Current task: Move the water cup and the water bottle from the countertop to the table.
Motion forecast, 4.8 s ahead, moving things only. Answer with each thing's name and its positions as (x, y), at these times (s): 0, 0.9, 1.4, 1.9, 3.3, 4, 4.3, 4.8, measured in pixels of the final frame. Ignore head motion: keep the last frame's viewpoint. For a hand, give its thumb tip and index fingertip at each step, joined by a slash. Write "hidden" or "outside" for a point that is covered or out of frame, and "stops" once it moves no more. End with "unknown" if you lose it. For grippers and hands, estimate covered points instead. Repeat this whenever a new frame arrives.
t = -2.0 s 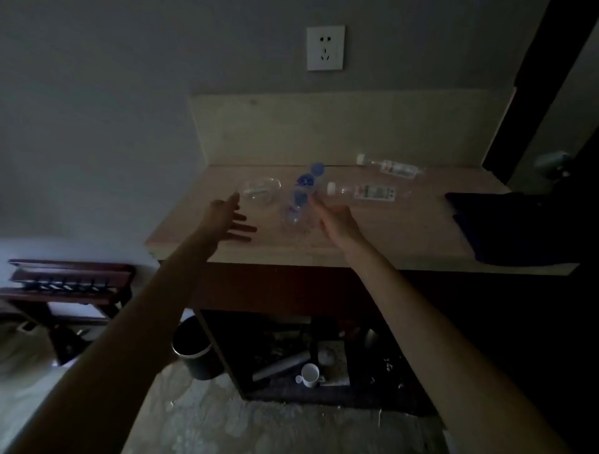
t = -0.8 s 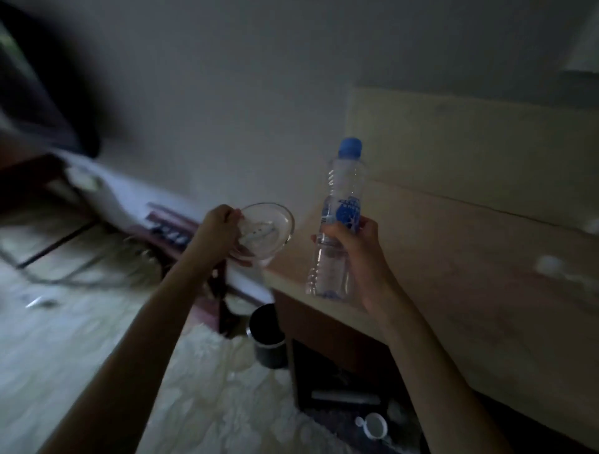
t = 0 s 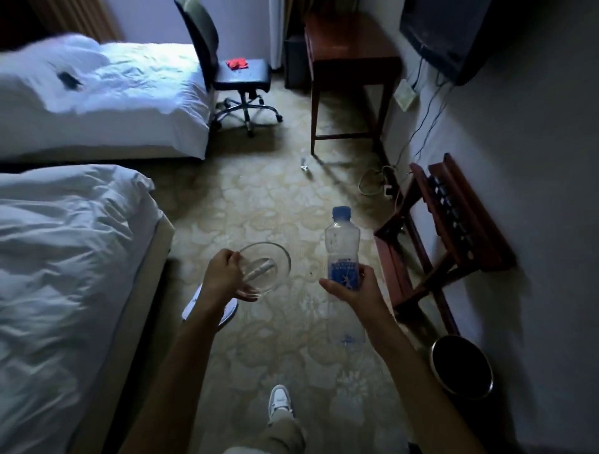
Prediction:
clear glass cup: (262, 268) (248, 98) (241, 64) (272, 41) (340, 50) (339, 38) (339, 38) hidden
blue-capped water bottle: (344, 275) (289, 98) (273, 63) (294, 41) (345, 33) (345, 33) (345, 33) hidden
left hand: (235, 252)/(245, 262) (232, 94)/(239, 97) (231, 59)/(235, 63) (267, 39)/(269, 38) (340, 45)/(341, 46) (322, 37)/(316, 42) (305, 55)/(301, 56) (299, 85)/(296, 84)
right hand: (322, 282)/(345, 264) (278, 103)/(289, 100) (265, 65)/(274, 66) (289, 39)/(297, 45) (338, 35)/(348, 38) (304, 63)/(306, 67) (274, 77)/(272, 80) (251, 98)/(250, 100)

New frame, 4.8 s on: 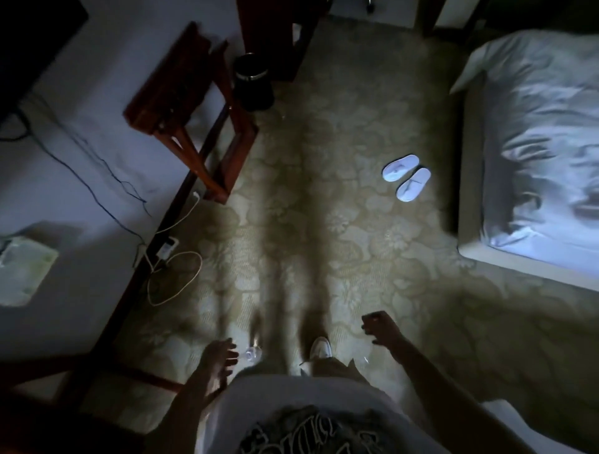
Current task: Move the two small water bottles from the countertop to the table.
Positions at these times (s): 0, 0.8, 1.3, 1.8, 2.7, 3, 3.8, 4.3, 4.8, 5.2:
left hand: (234, 345)/(239, 354) (333, 103)/(331, 111) unknown
right hand: (365, 325)/(366, 323) (412, 213)/(415, 205) (418, 54)/(416, 54) (419, 13)/(416, 19) outside outside outside outside outside outside

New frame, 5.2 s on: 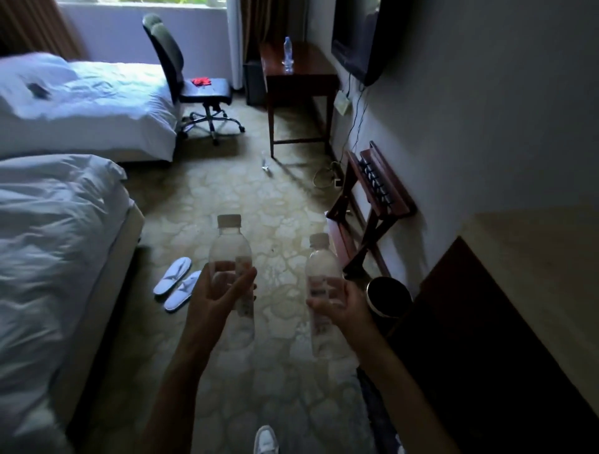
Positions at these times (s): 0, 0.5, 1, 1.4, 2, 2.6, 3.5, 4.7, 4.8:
small white-capped clear bottle: (232, 283) (199, 179) (195, 101) (197, 67) (221, 39) (241, 35) (273, 48) stops
small white-capped clear bottle: (325, 298) (266, 188) (242, 109) (232, 69) (246, 45) (258, 40) (276, 51) stops
left hand: (254, 273)/(244, 269) (206, 160)/(208, 181) (202, 88)/(200, 104) (202, 60)/(202, 69) (226, 35)/(224, 43) (245, 35)/(245, 38) (274, 55)/(275, 51) (248, 81)/(249, 82) (249, 84)/(250, 84)
right hand: (308, 307)/(323, 285) (256, 177)/(263, 192) (235, 102)/(239, 114) (228, 63)/(236, 78) (243, 45)/(249, 50) (255, 38)/(263, 49) (273, 59)/(280, 54) (215, 88)/(215, 84) (210, 90)/(211, 87)

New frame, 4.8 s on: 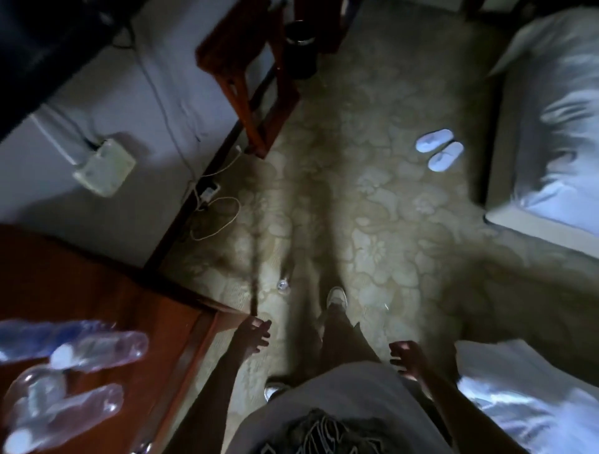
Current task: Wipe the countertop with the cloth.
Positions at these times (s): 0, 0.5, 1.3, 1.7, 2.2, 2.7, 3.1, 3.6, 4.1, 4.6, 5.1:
right hand: (399, 349)/(393, 353) (433, 225)/(430, 223) (462, 88)/(461, 90) (478, 4)/(475, 3) outside outside outside outside outside outside outside

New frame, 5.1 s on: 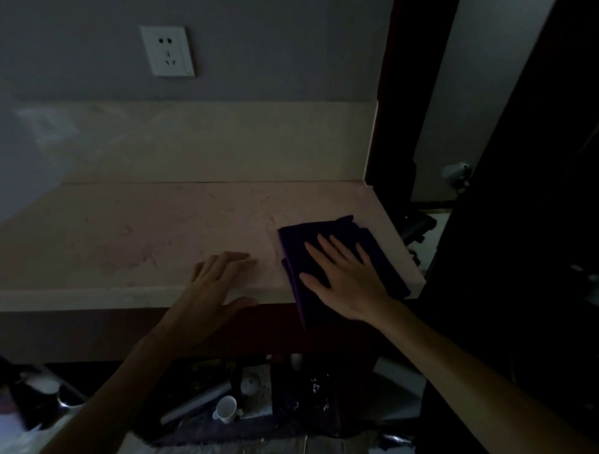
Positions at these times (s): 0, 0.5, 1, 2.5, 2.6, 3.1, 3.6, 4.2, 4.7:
dark purple cloth: (337, 269) (285, 198) (280, 257) (199, 258) (198, 241) (186, 206) (129, 277) (146, 198) (71, 281)
left hand: (257, 297)/(254, 262) (226, 289)/(221, 263) (224, 291)/(216, 256) (98, 293)/(99, 267) (100, 293)/(100, 271) (103, 294)/(102, 269) (37, 300)/(58, 268) (45, 293)/(54, 264) (21, 304)/(30, 268)
right hand: (303, 272)/(309, 241) (255, 198)/(267, 185) (246, 263)/(254, 235) (161, 258)/(185, 233) (163, 239)/(185, 219) (156, 205)/(178, 190) (92, 278)/(120, 247) (116, 197)/(140, 185) (35, 285)/(59, 254)

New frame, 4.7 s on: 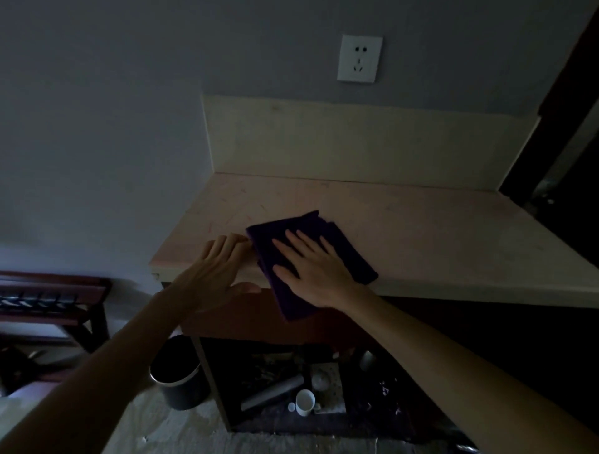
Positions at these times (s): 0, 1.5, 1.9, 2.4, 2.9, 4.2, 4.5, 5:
dark purple cloth: (306, 262) (243, 250) (230, 190) (208, 221) (206, 243) (368, 195) (455, 203) (506, 218)
left hand: (263, 279)/(247, 248) (182, 264)/(178, 251) (182, 265)/(182, 249) (128, 244)/(126, 231) (150, 256)/(148, 241) (351, 278)/(329, 255) (353, 279)/(326, 260) (346, 279)/(322, 259)
right hand: (277, 263)/(276, 237) (211, 247)/(218, 226) (204, 187)/(211, 178) (170, 219)/(179, 204) (164, 242)/(174, 220) (350, 196)/(346, 184) (432, 202)/(429, 189) (483, 214)/(487, 203)

